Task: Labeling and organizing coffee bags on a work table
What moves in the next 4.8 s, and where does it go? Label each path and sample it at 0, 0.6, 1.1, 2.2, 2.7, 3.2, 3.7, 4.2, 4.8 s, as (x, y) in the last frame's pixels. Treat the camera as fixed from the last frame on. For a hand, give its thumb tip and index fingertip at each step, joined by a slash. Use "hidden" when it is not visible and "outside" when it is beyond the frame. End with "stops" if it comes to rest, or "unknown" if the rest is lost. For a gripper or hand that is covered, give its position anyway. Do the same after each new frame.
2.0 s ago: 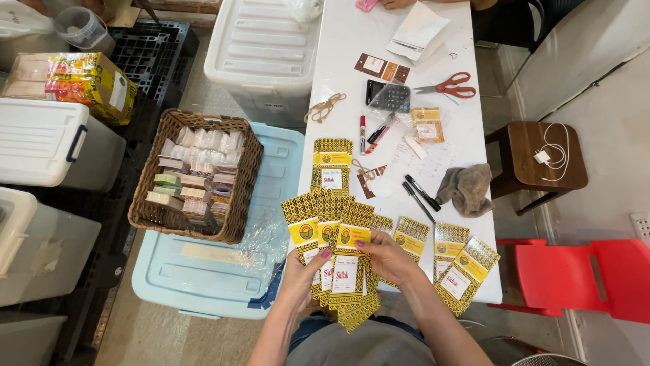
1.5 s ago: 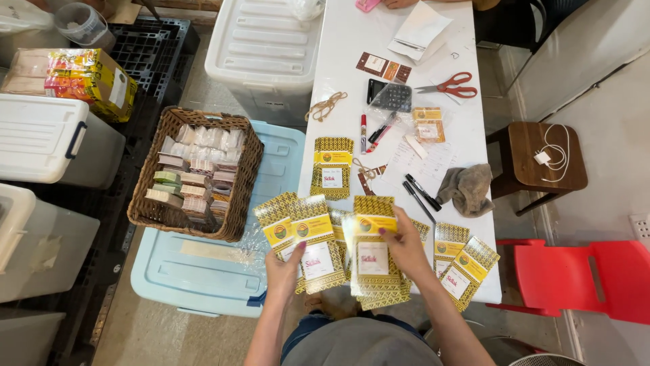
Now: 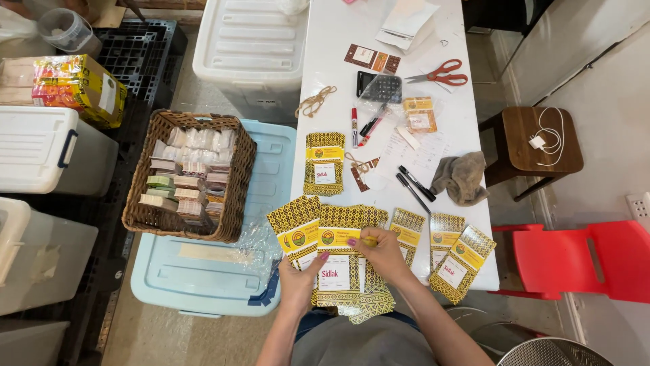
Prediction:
bunch of yellow patterned coffee bags: (325, 252) (333, 259) (375, 264) (364, 238) (363, 237) (358, 246) (352, 255) (350, 262) (346, 253)
yellow patterned coffee bag: hidden (369, 251) (406, 267) (414, 252) stops
left hand: (327, 255)/(318, 241) (334, 267)/(333, 256) (381, 270)/(370, 266) (366, 237)/(353, 232) (353, 236)/(348, 237) (345, 248)/(351, 238) (332, 228)/(341, 228) (324, 216)/(338, 224) (345, 243)/(344, 244)
right hand: (348, 241)/(355, 249) (361, 249)/(394, 207) (404, 256)/(418, 238) (384, 238)/(381, 237) (370, 236)/(369, 224) (363, 244)/(358, 231) (353, 248)/(350, 237) (351, 257)/(345, 246) (354, 243)/(352, 236)

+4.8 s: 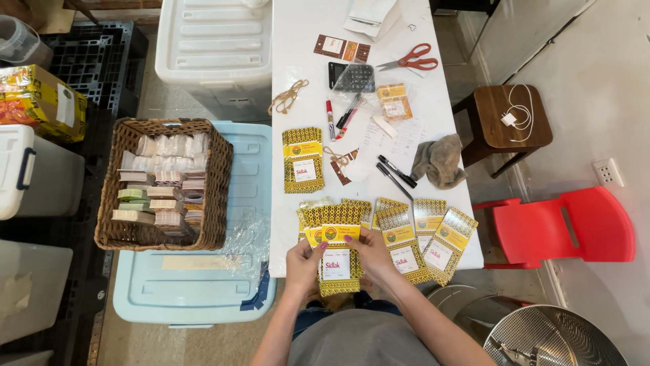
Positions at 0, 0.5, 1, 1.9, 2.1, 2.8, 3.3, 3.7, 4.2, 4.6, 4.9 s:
bunch of yellow patterned coffee bags: (333, 249) (324, 259) (269, 263) (254, 253) (250, 257) (266, 264) (313, 262) (335, 252) (330, 255) (308, 259) (294, 262)
left hand: (331, 240)/(331, 240) (322, 259)/(316, 252) (267, 265)/(259, 259) (254, 255)/(242, 250) (248, 259)/(238, 256) (266, 267)/(256, 260) (312, 265)/(305, 257) (336, 252)/(330, 246) (328, 255)/(321, 249) (308, 259)/(299, 255) (291, 263)/(282, 258)
right hand: (340, 238)/(338, 231) (335, 248)/(334, 246) (400, 243)/(396, 235) (377, 242)/(386, 230) (357, 240)/(362, 226) (318, 249)/(325, 242) (391, 199)/(389, 194) (388, 191)/(393, 186) (394, 187)/(397, 188) (391, 188)/(392, 185) (387, 190)/(388, 188)

